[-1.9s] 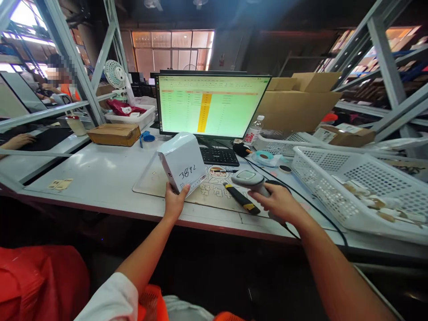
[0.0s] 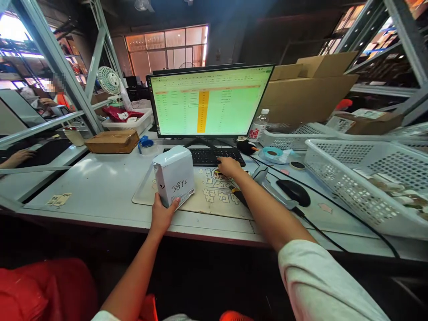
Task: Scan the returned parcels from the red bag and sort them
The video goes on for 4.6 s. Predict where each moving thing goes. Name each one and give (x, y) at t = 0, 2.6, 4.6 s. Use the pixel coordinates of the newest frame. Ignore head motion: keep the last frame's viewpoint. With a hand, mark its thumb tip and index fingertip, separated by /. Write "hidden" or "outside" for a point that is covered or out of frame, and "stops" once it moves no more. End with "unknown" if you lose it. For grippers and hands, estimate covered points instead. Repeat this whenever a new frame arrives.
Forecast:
large red bag: (47, 290) outside outside
left hand: (178, 198)/(168, 194) outside (170, 231)/(175, 215)

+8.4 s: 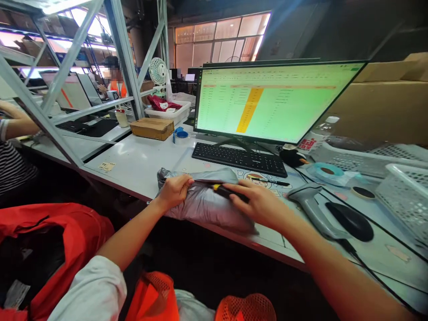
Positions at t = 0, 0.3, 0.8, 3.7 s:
grey plastic parcel: (206, 200) (204, 194) (200, 192) hidden
black and yellow utility knife: (229, 192) (259, 200) (295, 221) (295, 221)
left hand: (190, 178)/(191, 183) (193, 177)/(190, 183) (209, 173)/(209, 174) unknown
right hand: (233, 195)/(223, 185) (261, 204)/(256, 191) (214, 197)/(215, 186) (230, 200)/(228, 184)

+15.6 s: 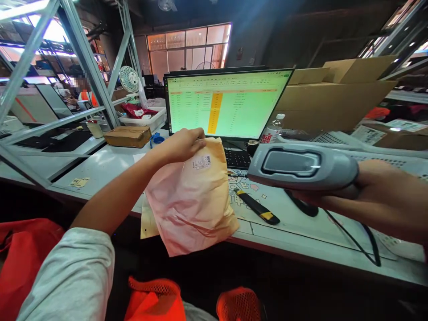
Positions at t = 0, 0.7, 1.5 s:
grey barcode scanner: (308, 169) (273, 189) (277, 192)
cream plastic garment pouch: (192, 196) (187, 224) (186, 227)
left hand: (203, 142)/(202, 143) (158, 179)/(158, 180) (157, 179)/(158, 183)
right hand: (299, 194)/(302, 186) (269, 194)/(280, 193) (222, 168)/(224, 163)

